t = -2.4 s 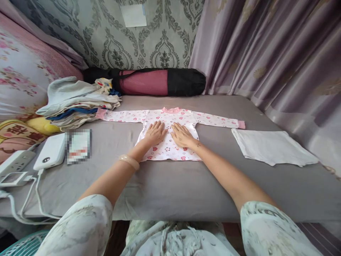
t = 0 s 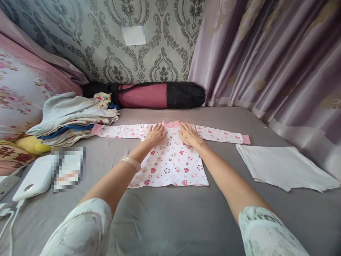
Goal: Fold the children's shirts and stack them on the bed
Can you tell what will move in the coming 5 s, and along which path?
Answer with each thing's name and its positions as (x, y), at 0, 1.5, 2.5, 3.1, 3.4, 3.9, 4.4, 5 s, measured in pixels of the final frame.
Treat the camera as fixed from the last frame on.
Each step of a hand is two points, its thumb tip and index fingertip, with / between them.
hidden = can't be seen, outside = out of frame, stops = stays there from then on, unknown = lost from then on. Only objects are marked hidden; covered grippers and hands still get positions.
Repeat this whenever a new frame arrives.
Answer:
white and pink patterned child's shirt: (170, 153) (170, 153) (178, 153) (178, 152) (175, 152) stops
left hand: (166, 131)/(165, 127) (170, 135)/(169, 128) (197, 134)/(197, 129) (203, 137)/(197, 128) (203, 138)/(197, 128) (169, 122)/(168, 125) (159, 121)/(160, 125) (157, 124)/(160, 118)
right hand: (179, 130)/(180, 125) (238, 135)/(244, 135) (247, 116)/(253, 118) (237, 104)/(240, 106) (228, 102)/(229, 102) (197, 110)/(199, 109) (180, 119)/(178, 119) (208, 112)/(202, 114)

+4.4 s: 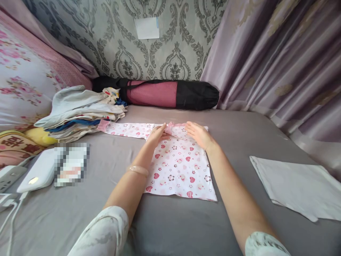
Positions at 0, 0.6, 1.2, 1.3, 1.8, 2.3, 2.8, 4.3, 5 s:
left hand: (167, 122)/(167, 127) (164, 126)/(168, 120) (163, 128)/(161, 120) (168, 130)/(168, 121) (177, 137)/(176, 130) (174, 134)/(170, 127) (169, 132)/(164, 127) (138, 121)/(137, 119) (112, 124)/(112, 124)
right hand: (190, 123)/(187, 123) (221, 118)/(214, 119) (195, 130)/(198, 122) (191, 131)/(193, 123) (182, 138)/(181, 131) (187, 135)/(189, 129) (193, 134)/(199, 128) (169, 128)/(174, 122) (152, 132)/(155, 126)

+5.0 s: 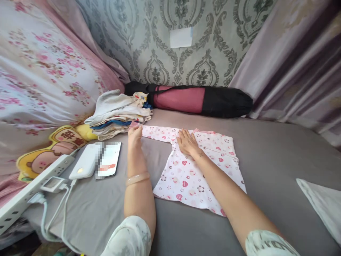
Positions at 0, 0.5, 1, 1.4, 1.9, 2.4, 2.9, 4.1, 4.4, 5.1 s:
left hand: (141, 126)/(141, 127) (140, 128)/(139, 125) (137, 123)/(135, 123) (132, 111)/(131, 112) (154, 102)/(155, 102) (190, 114)/(196, 118) (209, 134)/(210, 139) (182, 138)/(186, 132) (188, 137)/(185, 131) (198, 142)/(196, 134)

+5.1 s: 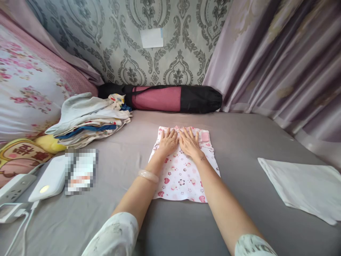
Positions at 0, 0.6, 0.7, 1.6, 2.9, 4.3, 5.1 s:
left hand: (179, 138)/(177, 131) (176, 136)/(171, 129) (175, 136)/(171, 130) (171, 132)/(167, 126) (170, 159)/(169, 148) (167, 170)/(164, 156) (158, 198)/(161, 183)
right hand: (181, 138)/(179, 130) (186, 136)/(187, 130) (186, 137)/(187, 131) (199, 134)/(202, 130) (194, 161)/(193, 150) (202, 167)/(202, 155) (217, 199)/(208, 183)

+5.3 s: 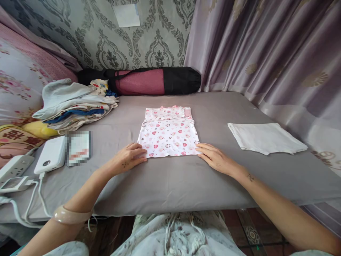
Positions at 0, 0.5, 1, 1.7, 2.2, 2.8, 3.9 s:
white and pink patterned child's shirt: (168, 132) (169, 133) (168, 130) (168, 122) (168, 118) stops
left hand: (146, 160)/(148, 153) (134, 156)/(144, 155) (137, 144)/(140, 143) (140, 116)/(141, 118) (143, 108)/(143, 108) (145, 106)/(144, 108) (166, 114)/(164, 109)
right hand: (200, 155)/(193, 150) (207, 154)/(195, 152) (202, 145)/(196, 145) (194, 116)/(193, 116) (191, 109)/(191, 108) (190, 107)/(190, 107) (168, 115)/(166, 110)

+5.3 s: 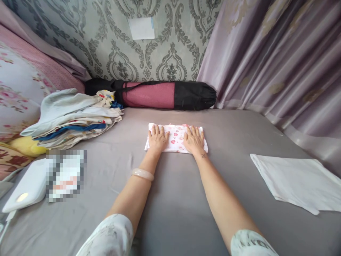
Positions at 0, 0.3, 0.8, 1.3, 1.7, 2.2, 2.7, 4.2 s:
left hand: (168, 133)/(162, 127) (168, 132)/(162, 127) (163, 132)/(157, 127) (174, 133)/(168, 126) (180, 139)/(174, 130) (157, 125)/(157, 123) (152, 123)/(153, 123) (168, 127)/(169, 122)
right hand: (186, 134)/(188, 127) (186, 134)/(188, 127) (194, 133)/(197, 128) (187, 132)/(188, 125) (185, 135)/(185, 128) (167, 133)/(171, 126) (164, 132)/(167, 125) (175, 130)/(176, 124)

